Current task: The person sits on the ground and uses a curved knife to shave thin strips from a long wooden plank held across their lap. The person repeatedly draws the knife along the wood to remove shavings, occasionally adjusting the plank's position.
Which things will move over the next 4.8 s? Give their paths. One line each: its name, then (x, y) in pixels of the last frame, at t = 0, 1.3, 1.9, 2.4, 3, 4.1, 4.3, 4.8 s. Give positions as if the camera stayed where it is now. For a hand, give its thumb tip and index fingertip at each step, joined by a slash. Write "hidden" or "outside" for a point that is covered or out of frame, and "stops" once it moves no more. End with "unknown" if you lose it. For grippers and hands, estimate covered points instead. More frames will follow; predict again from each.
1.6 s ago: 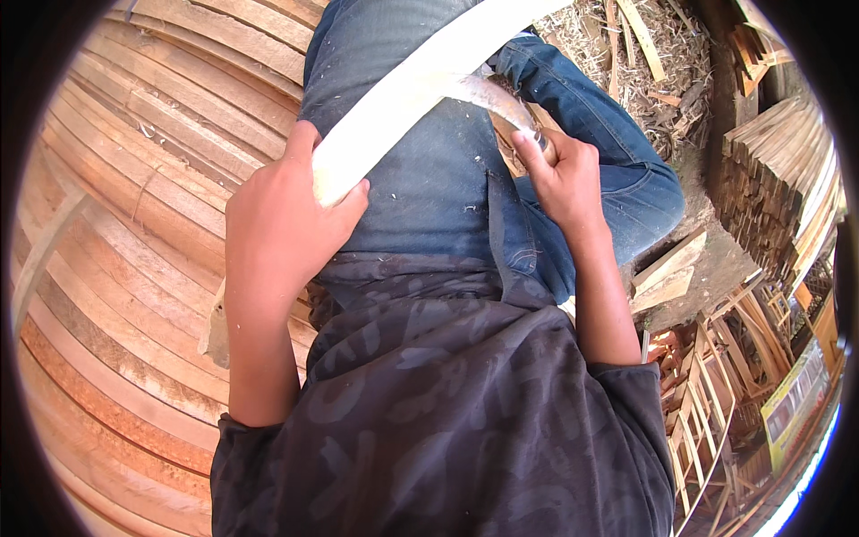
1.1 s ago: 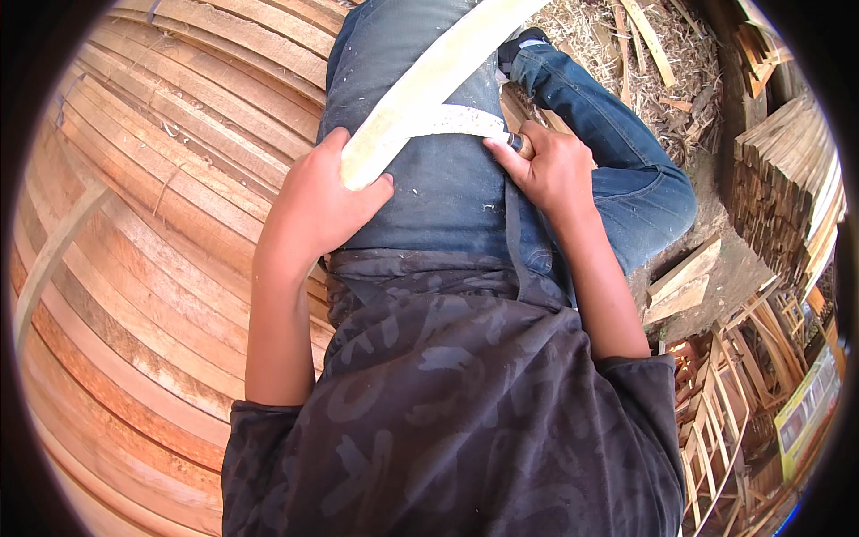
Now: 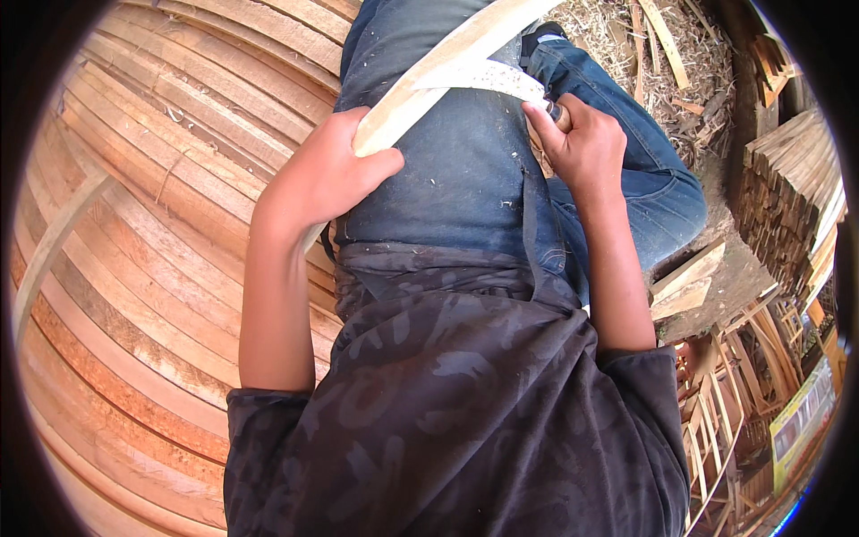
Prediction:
long pale wooden plank: (446, 62) (416, 45) (434, 31) (482, 12) outside outside outside outside
curved knife: (507, 82) (471, 45) (484, 34) (587, 26) (529, 66) (505, 76) (541, 42) (528, 62)
left hand: (395, 155)/(384, 147) (370, 119)/(353, 134) (373, 118)/(353, 133) (370, 125)/(351, 136) (380, 136)/(354, 129) (412, 148)/(354, 148) (428, 127)/(365, 133) (437, 119)/(372, 125)
right hand: (520, 104)/(563, 125) (496, 69)/(545, 89) (508, 56)/(553, 81) (588, 49)/(604, 91) (533, 89)/(539, 96) (537, 91)/(543, 88) (568, 72)/(573, 71) (559, 85)/(566, 90)

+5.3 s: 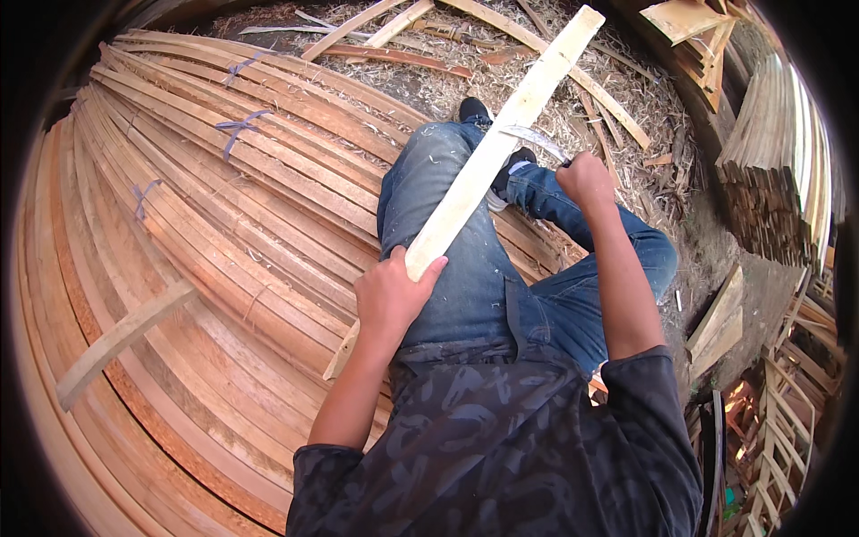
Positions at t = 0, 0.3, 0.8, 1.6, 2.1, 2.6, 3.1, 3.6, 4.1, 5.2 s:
long pale wooden plank: (487, 158) (492, 146) (492, 139) (521, 135) (498, 154) (486, 176) (478, 181) (483, 182) (474, 172) (481, 177)
curved knife: (545, 144) (531, 172) (548, 143) (551, 203) (456, 233) (544, 133) (495, 207) (564, 155) (480, 213) (499, 221)
left hand: (443, 260)/(404, 269) (446, 257)/(407, 266) (440, 256)/(403, 266) (402, 291)/(392, 281) (406, 317)/(401, 294) (425, 316)/(416, 296) (428, 310)/(417, 286) (434, 310)/(423, 292) (434, 304)/(421, 274) (436, 305)/(427, 297)
right hand: (566, 171)/(578, 172) (554, 190)/(565, 194) (556, 170)/(565, 178) (540, 221)/(540, 227) (478, 241)/(483, 232) (547, 167)/(557, 169) (514, 204)/(523, 207) (565, 175)/(578, 185) (506, 216)/(507, 209) (524, 211)/(534, 215)

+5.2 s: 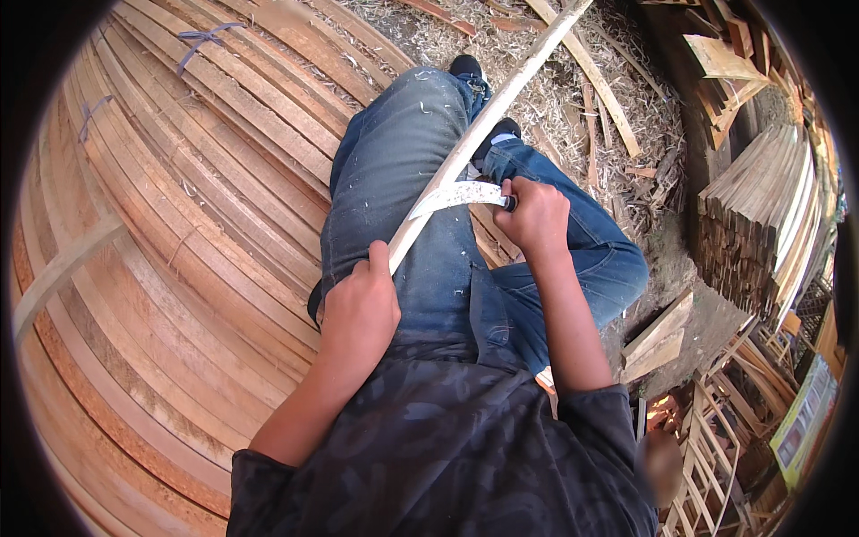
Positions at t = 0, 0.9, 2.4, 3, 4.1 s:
long pale wooden plank: (470, 141) (490, 121) (471, 144) (445, 136) (425, 137)
curved knife: (474, 193) (513, 149) (545, 224) (521, 188) (512, 183)
left hand: (385, 278)/(376, 267) (386, 266)/(359, 244) (361, 259)/(353, 258) (347, 235)/(332, 241) (342, 227)/(330, 246)
right hand: (506, 190)/(514, 197) (508, 186)/(499, 194) (546, 264)/(549, 246) (529, 226)/(509, 222) (513, 226)/(500, 214)

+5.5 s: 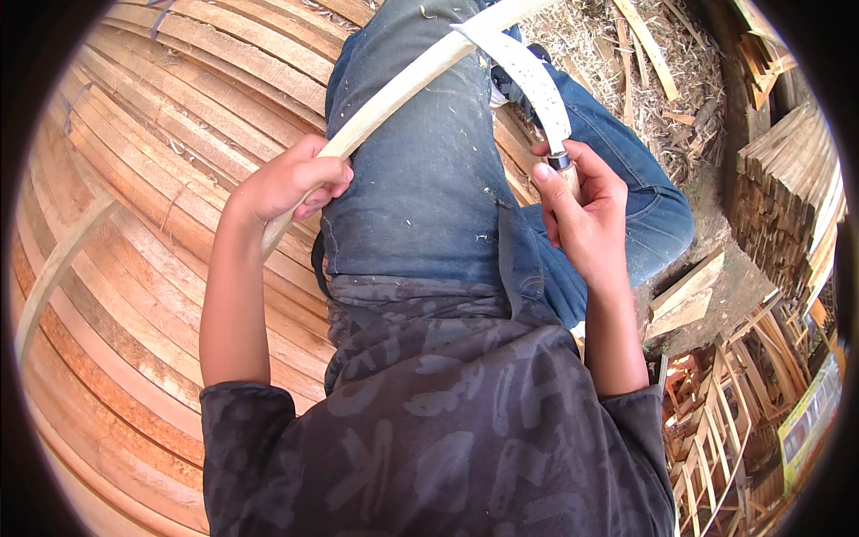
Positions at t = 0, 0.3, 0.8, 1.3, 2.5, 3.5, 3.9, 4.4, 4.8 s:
long pale wooden plank: (427, 66) (445, 92) (445, 105) (443, 107) (415, 98) (428, 108) (431, 95) (448, 97) (453, 93)
curved knife: (544, 105) (457, 147) (450, 167) (596, 55) (656, 58) (463, 105) (477, 106) (661, 52) (455, 136)
left hand: (351, 171)/(334, 189) (354, 212)/(348, 211) (383, 234)/(359, 229) (381, 229)/(367, 225) (365, 205)/(349, 218) (382, 200)/(351, 226) (388, 200)/(370, 224) (393, 203)/(373, 214) (404, 194)/(374, 208)
right hand: (537, 167)/(533, 159) (478, 182)/(502, 187) (456, 188)/(508, 198) (585, 82)/(607, 126) (640, 76)/(644, 121) (477, 129)/(526, 141) (482, 130)/(548, 139) (648, 73)/(658, 120) (464, 156)/(521, 169)

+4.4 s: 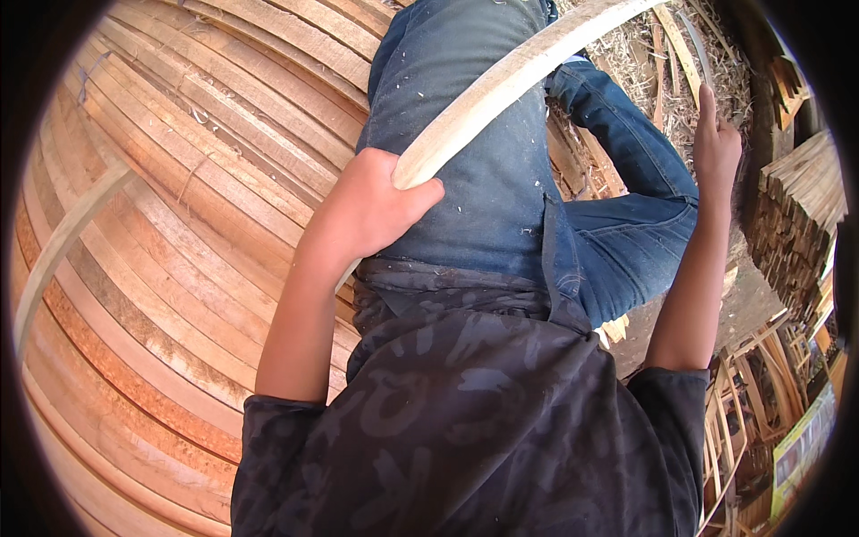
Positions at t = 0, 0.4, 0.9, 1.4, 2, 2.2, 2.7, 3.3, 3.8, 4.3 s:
curved knife: (703, 64) (501, 124) (533, 96) (537, 106) (685, 67) (600, 94) (598, 75) (534, 128) (673, 65) (620, 44)
left hand: (436, 186)/(411, 197) (447, 178)/(412, 190) (457, 175)/(413, 190) (455, 179)/(409, 194) (459, 173)/(409, 191) (462, 174)/(409, 195) (460, 175)/(409, 192) (458, 179)/(402, 190) (465, 181)/(403, 194) (466, 179)/(405, 192)
right hand: (691, 84)/(694, 129) (511, 145)/(563, 163) (554, 106)/(605, 122) (549, 129)/(589, 157) (674, 89)/(680, 131) (603, 121)/(625, 159) (591, 99)/(624, 132) (540, 151)/(588, 177) (658, 91)/(679, 141) (628, 77)/(660, 122)

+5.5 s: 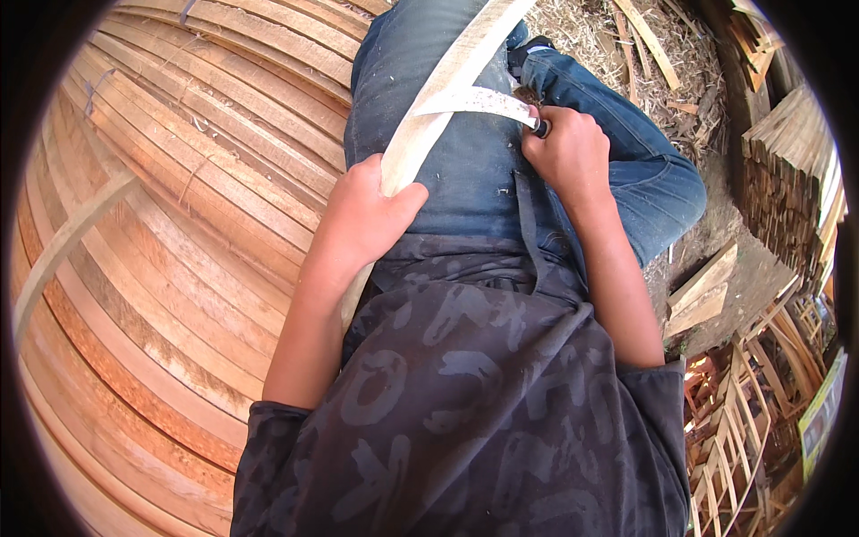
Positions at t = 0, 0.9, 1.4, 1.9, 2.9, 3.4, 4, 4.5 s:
long pale wooden plank: (452, 74) (451, 76) (452, 77) (424, 83) (462, 86) (497, 85) (507, 91) (512, 95)
curved knife: (491, 103) (538, 90) (547, 34) (495, 83) (532, 63) (572, 44) (556, 81) (607, 63)
left hand: (417, 187)/(399, 181) (416, 181)/(403, 176) (426, 177)/(398, 174) (400, 197)/(395, 195) (431, 199)/(422, 202) (443, 205)/(433, 206) (447, 208)/(425, 200) (442, 212)/(424, 199)
right hand: (532, 121)/(541, 121) (545, 111)/(558, 126) (555, 71)/(567, 69) (520, 103)/(534, 103) (565, 80)/(578, 81) (601, 72)/(612, 75) (601, 92)/(610, 95) (623, 99)/(630, 105)

